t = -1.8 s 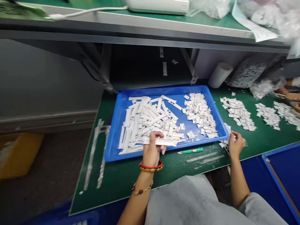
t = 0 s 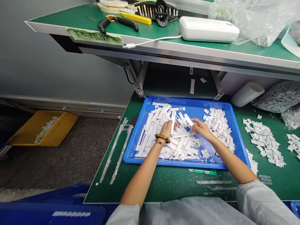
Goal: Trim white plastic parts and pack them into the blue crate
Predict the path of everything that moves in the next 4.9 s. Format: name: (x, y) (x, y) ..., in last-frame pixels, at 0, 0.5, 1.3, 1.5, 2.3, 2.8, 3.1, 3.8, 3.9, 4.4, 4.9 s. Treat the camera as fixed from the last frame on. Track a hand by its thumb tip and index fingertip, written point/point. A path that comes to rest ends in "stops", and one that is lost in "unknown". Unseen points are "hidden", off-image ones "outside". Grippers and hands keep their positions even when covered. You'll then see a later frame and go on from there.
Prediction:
bunch of white plastic strips: (189, 121) (188, 124) (198, 119) (194, 120) (198, 116) (191, 127) (195, 123) (195, 116) (194, 116) (193, 124) (194, 125)
white plastic strip: hidden hidden hidden hidden (181, 121) (185, 130) (192, 126) (187, 117) (183, 110) (179, 122) (187, 130)
left hand: (172, 120)/(179, 125) (179, 129)/(179, 129) (180, 118)/(187, 115) (179, 119)/(184, 118) (184, 122)/(182, 129) (188, 133)/(186, 137) (194, 130)/(193, 135) (185, 120)/(184, 120) (183, 118)/(181, 117) (183, 127)/(182, 127) (189, 136)/(190, 136)
right hand: (191, 124)/(190, 122) (186, 126)/(188, 128) (195, 123)/(196, 122) (193, 125)/(194, 123) (192, 121)/(191, 120) (188, 131)/(185, 125) (193, 122)/(190, 122) (200, 119)/(199, 121) (199, 119)/(198, 121) (187, 125)/(185, 119) (190, 129)/(187, 122)

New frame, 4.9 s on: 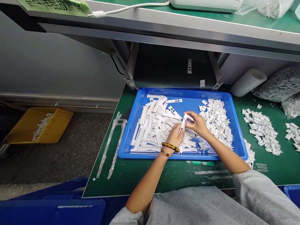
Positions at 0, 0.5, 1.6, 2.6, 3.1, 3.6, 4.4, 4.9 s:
bunch of white plastic strips: (190, 118) (207, 112) hidden hidden hidden hidden hidden hidden
long white plastic strip: hidden hidden (173, 109) (156, 109) (172, 116) (176, 117) (180, 120) (166, 113)
bunch of white plastic strips: hidden hidden hidden (183, 130) (185, 127) (187, 129) (189, 130) (267, 153)
left hand: (185, 130)/(186, 129) (185, 132)/(185, 125) (175, 118)/(169, 117) (165, 113)/(163, 112) (179, 125)/(176, 119) (178, 126)/(177, 122) (179, 128)/(181, 125) (173, 118)/(172, 114)
right hand: (186, 122)/(182, 115) (203, 112)/(200, 115) (197, 129)/(194, 121) (187, 132)/(185, 127) (187, 129)/(188, 127) (185, 130)/(185, 128) (184, 132)/(185, 130) (260, 148)/(259, 147)

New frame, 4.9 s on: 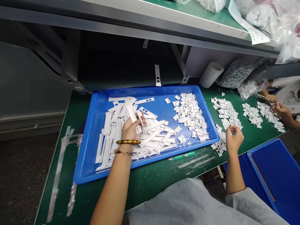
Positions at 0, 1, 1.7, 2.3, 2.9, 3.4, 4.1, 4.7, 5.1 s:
bunch of white plastic strips: hidden (155, 119) (148, 121) (148, 122) (160, 105) (158, 107) (152, 119) (154, 123) (201, 123)
white plastic strip with holes: (157, 75) (157, 75) (157, 75) (157, 75) (152, 107) (152, 113) hidden hidden hidden
long white plastic strip: hidden hidden hidden hidden hidden (147, 122) (130, 114) (135, 114) (133, 120)
left hand: (143, 120)/(141, 116) (144, 120)/(146, 121) (148, 126)/(143, 123) (149, 124)/(145, 122) (153, 129)/(152, 124) (144, 128)/(147, 123) (144, 119)/(139, 124) (145, 125)/(138, 127) (136, 125)/(141, 132)
right hand: (227, 129)/(227, 128) (154, 112)/(152, 115) (155, 124)/(146, 120) (151, 126)/(144, 121) (159, 109)/(157, 109) (152, 111)/(153, 115) (146, 124)/(152, 130) (149, 129)/(152, 134) (200, 124)/(199, 122)

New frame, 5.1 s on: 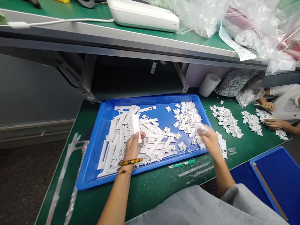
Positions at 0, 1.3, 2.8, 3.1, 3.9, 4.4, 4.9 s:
bunch of white plastic strips: hidden (174, 117) (172, 115) (175, 116) (239, 124) (223, 123) (178, 140)
white plastic strip with holes: hidden hidden (166, 123) (167, 124) (228, 131) hidden hidden
left hand: (139, 132)/(143, 138) (167, 136)/(169, 136) (166, 129)/(165, 130) (168, 129)/(166, 131) (163, 125)/(164, 126) (169, 130)/(169, 128) (184, 115)/(181, 113)
right hand: (200, 130)/(198, 129) (171, 121)/(172, 122) (168, 120)/(168, 116) (172, 119)/(172, 117) (229, 125)/(232, 126) (214, 126)/(216, 126) (183, 151)/(177, 138)

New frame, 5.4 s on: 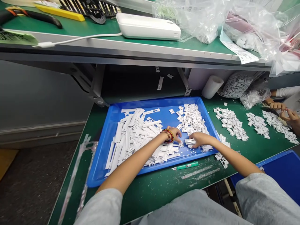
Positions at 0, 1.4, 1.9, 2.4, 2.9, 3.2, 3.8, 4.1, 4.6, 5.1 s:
bunch of white plastic strips: (190, 142) (187, 130) (198, 114) (171, 129) (173, 128) (170, 135) (192, 112) (183, 115) (179, 121) (182, 119)
white plastic strip: (160, 83) (160, 83) (160, 83) (160, 83) (160, 83) (160, 83) (174, 114) (173, 120) (163, 126) hidden
left hand: (180, 143)/(180, 139) (194, 115)/(190, 106) (169, 110)/(169, 109) (156, 138)/(158, 136) (161, 135)/(159, 126) (165, 136)/(163, 132) (173, 115)/(176, 113) (171, 120)/(173, 121) (161, 126)/(163, 121) (161, 113)/(162, 112)
right hand: (193, 148)/(190, 142) (189, 134)/(187, 136) (195, 115)/(195, 117) (167, 134)/(172, 135) (167, 137)/(169, 134) (167, 142)/(171, 140) (189, 113)/(187, 114) (178, 120)/(180, 117) (174, 128)/(178, 128) (177, 122)/(178, 123)

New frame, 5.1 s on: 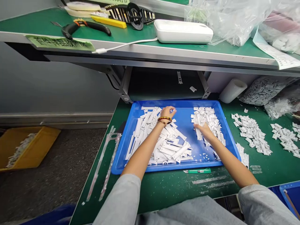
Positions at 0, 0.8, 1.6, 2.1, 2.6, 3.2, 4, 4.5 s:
bunch of white plastic strips: (199, 121) (203, 116) (210, 113) (202, 117) (202, 119) (202, 118) (215, 124) (245, 156)
left hand: (178, 112)/(178, 112) (190, 108)/(193, 101) (197, 115)/(197, 114) (196, 115)/(199, 110) (193, 115)/(196, 115) (194, 116)/(196, 116) (183, 119)/(182, 117) (156, 149)/(156, 144)
right hand: (193, 124)/(193, 125) (197, 120)/(198, 116) (204, 115)/(204, 114) (196, 120)/(197, 124) (194, 122)/(195, 126) (193, 124)/(196, 126) (209, 130)/(209, 131) (245, 158)/(245, 157)

